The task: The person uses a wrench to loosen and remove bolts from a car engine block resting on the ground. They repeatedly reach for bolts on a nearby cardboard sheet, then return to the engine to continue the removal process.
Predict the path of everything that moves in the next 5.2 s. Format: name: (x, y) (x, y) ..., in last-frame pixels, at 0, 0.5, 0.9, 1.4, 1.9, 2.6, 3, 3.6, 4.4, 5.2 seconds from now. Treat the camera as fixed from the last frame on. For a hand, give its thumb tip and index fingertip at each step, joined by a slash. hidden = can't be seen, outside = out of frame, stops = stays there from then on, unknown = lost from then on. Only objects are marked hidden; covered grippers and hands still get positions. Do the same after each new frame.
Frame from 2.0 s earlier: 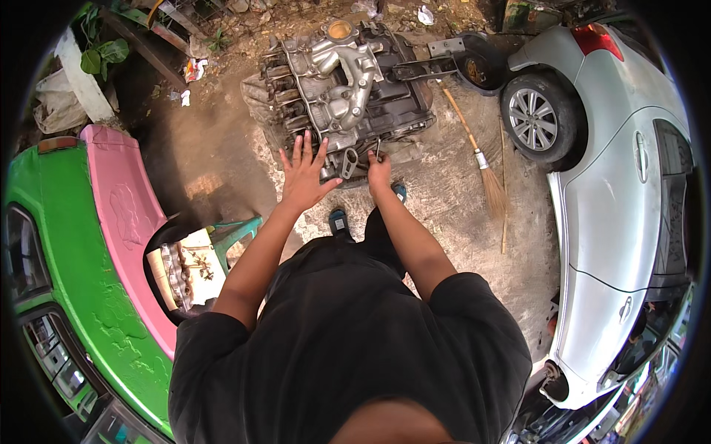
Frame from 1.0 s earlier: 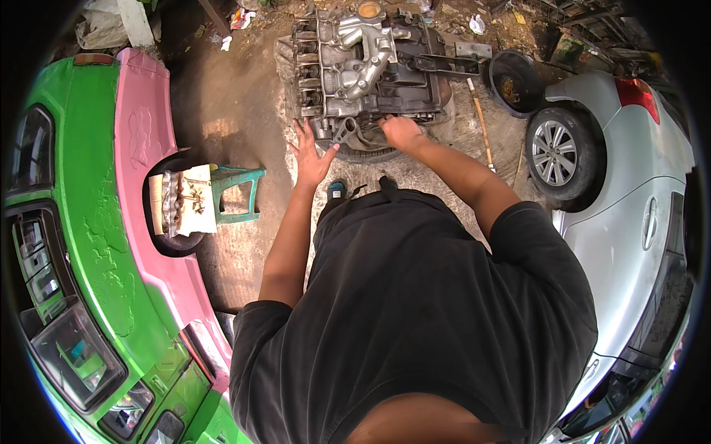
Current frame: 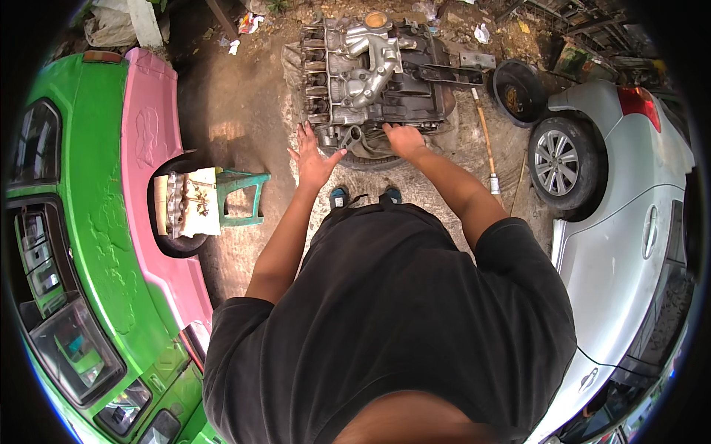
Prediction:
small silver combination wrench: (381, 130) (382, 142) (373, 142) (394, 142) (387, 132) (391, 137) (366, 150) (391, 132) (369, 144) (391, 132)
left hand: (345, 152)/(305, 123) (332, 163)/(316, 120) unknown
right hand: (394, 139)/(389, 128) (381, 140)/(383, 139) (369, 140)/(371, 140) (402, 153)/(400, 151) (396, 139)/(396, 139) (395, 140)/(400, 141) (364, 154)/(366, 156) (399, 142)/(400, 143) (366, 146)/(365, 153) (393, 135)/(400, 137)

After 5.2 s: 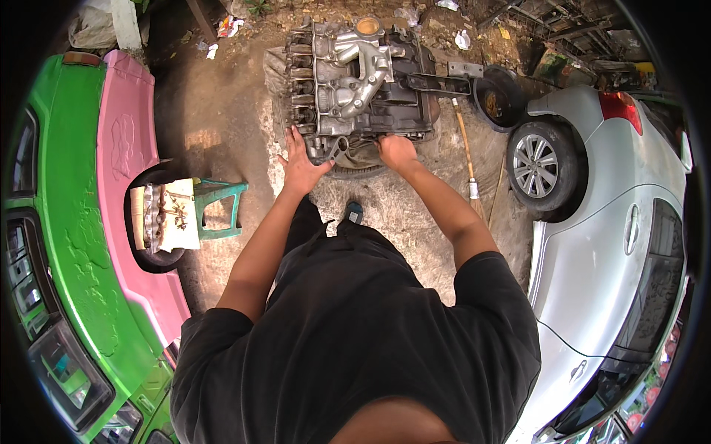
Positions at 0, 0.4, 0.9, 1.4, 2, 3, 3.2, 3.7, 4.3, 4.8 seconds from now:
small silver combination wrench: (375, 141) (377, 143) (356, 164) (376, 146) (376, 143) (356, 158) (371, 162) (374, 143) (371, 147) (362, 160)
right hand: (378, 144)/(384, 146) (377, 145)/(383, 147) (354, 158)/(353, 161) (378, 150)/(380, 149) (381, 149)/(379, 147) (354, 161)/(356, 164) (376, 167)/(378, 165) (378, 147)/(382, 147) (373, 148)/(379, 150) (366, 166)/(371, 168)

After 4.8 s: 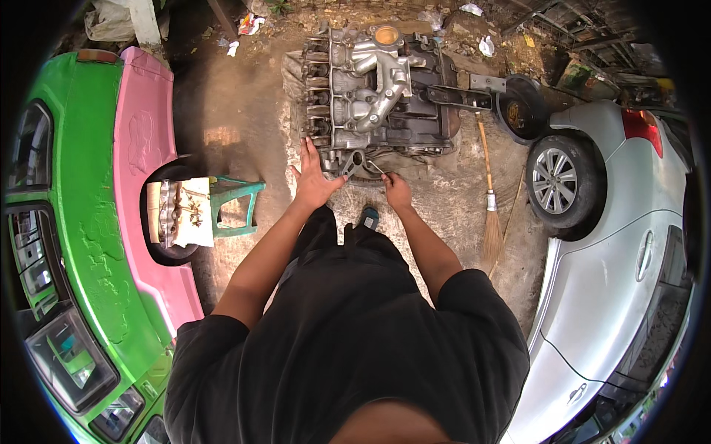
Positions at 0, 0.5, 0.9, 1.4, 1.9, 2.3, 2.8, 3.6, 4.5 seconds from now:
small silver combination wrench: (379, 170) (393, 156) (393, 156) (388, 154) (384, 171) (395, 165) (390, 157) (387, 154) (394, 165)
right hand: (382, 176)/(387, 178) (392, 157)/(401, 161) (394, 158)/(402, 160) (393, 157)/(401, 160) (386, 176)/(389, 180) (399, 169)/(403, 170) (390, 158)/(397, 162) (392, 157)/(399, 160) (398, 171)/(400, 170)

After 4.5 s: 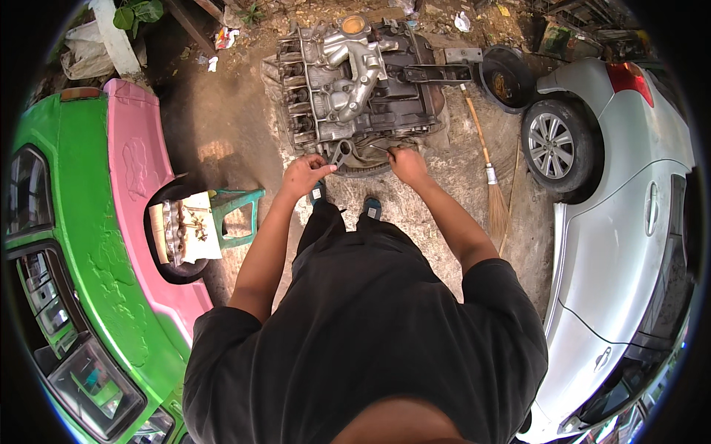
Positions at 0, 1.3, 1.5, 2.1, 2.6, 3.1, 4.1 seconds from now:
small silver combination wrench: (384, 151) (381, 143) (384, 150) (403, 140) (382, 147) stops
right hand: (389, 155)/(392, 154) (382, 146)/(389, 147) (388, 154)/(388, 161) (407, 143)/(393, 142) (384, 151)/(386, 150) (383, 147)/(388, 148) (378, 146)/(388, 150)

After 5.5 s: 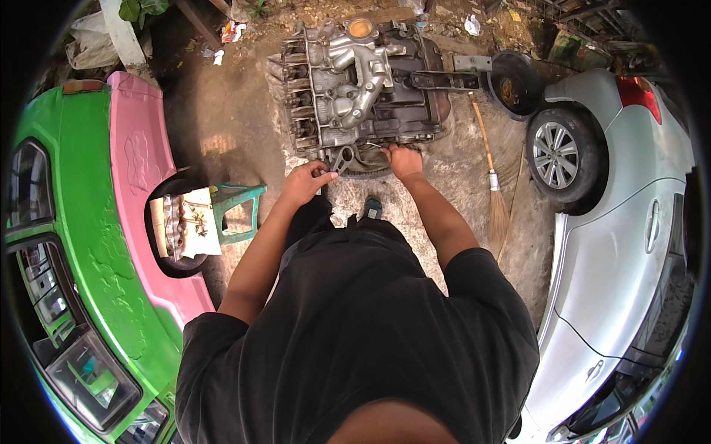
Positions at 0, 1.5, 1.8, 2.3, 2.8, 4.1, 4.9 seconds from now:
small silver combination wrench: (381, 148) (381, 147) (386, 152) (358, 190) (272, 187) (218, 213) (209, 223)
small dark bolt: hidden hidden hidden (264, 212) (218, 263) (210, 258) (214, 259)
left hand: (336, 176)/(324, 172) (337, 174)/(326, 171) (331, 177)/(326, 174) (269, 208)/(271, 208) (217, 265)/(220, 262) (209, 259)/(212, 257) (212, 260)/(216, 257)
right hand: (382, 150)/(392, 154) (380, 148)/(390, 150) (384, 152)/(392, 156) (360, 193)/(357, 191) (274, 187)/(275, 192) (218, 219)/(224, 215) (211, 224)/(210, 220)

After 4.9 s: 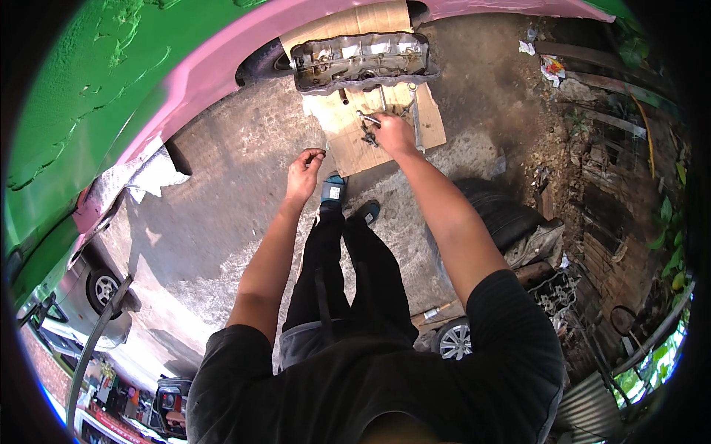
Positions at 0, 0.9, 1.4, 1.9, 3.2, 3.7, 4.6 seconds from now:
small silver combination wrench: (371, 120) (363, 140) (424, 184) (484, 315) (481, 339) (482, 325) (484, 323)
small dark bolt: (319, 153) (311, 168) (320, 181) (425, 265) (502, 333) (497, 328) (488, 338)
dark metal bolt: hidden hidden (415, 185) (470, 314) (482, 332) (479, 321) (480, 319)
left hand: (320, 155)/(322, 153) (309, 171)/(311, 166) (319, 183)/(321, 176) (422, 269)/(425, 261) (501, 336)/(503, 332) (496, 330)/(498, 326) (486, 341)/(489, 337)
right hand: (374, 127)/(376, 119) (368, 147)/(370, 138) (410, 189)/(415, 186) (471, 316)/(471, 314) (480, 336)/(478, 333) (480, 322)/(478, 320) (481, 320)/(480, 318)

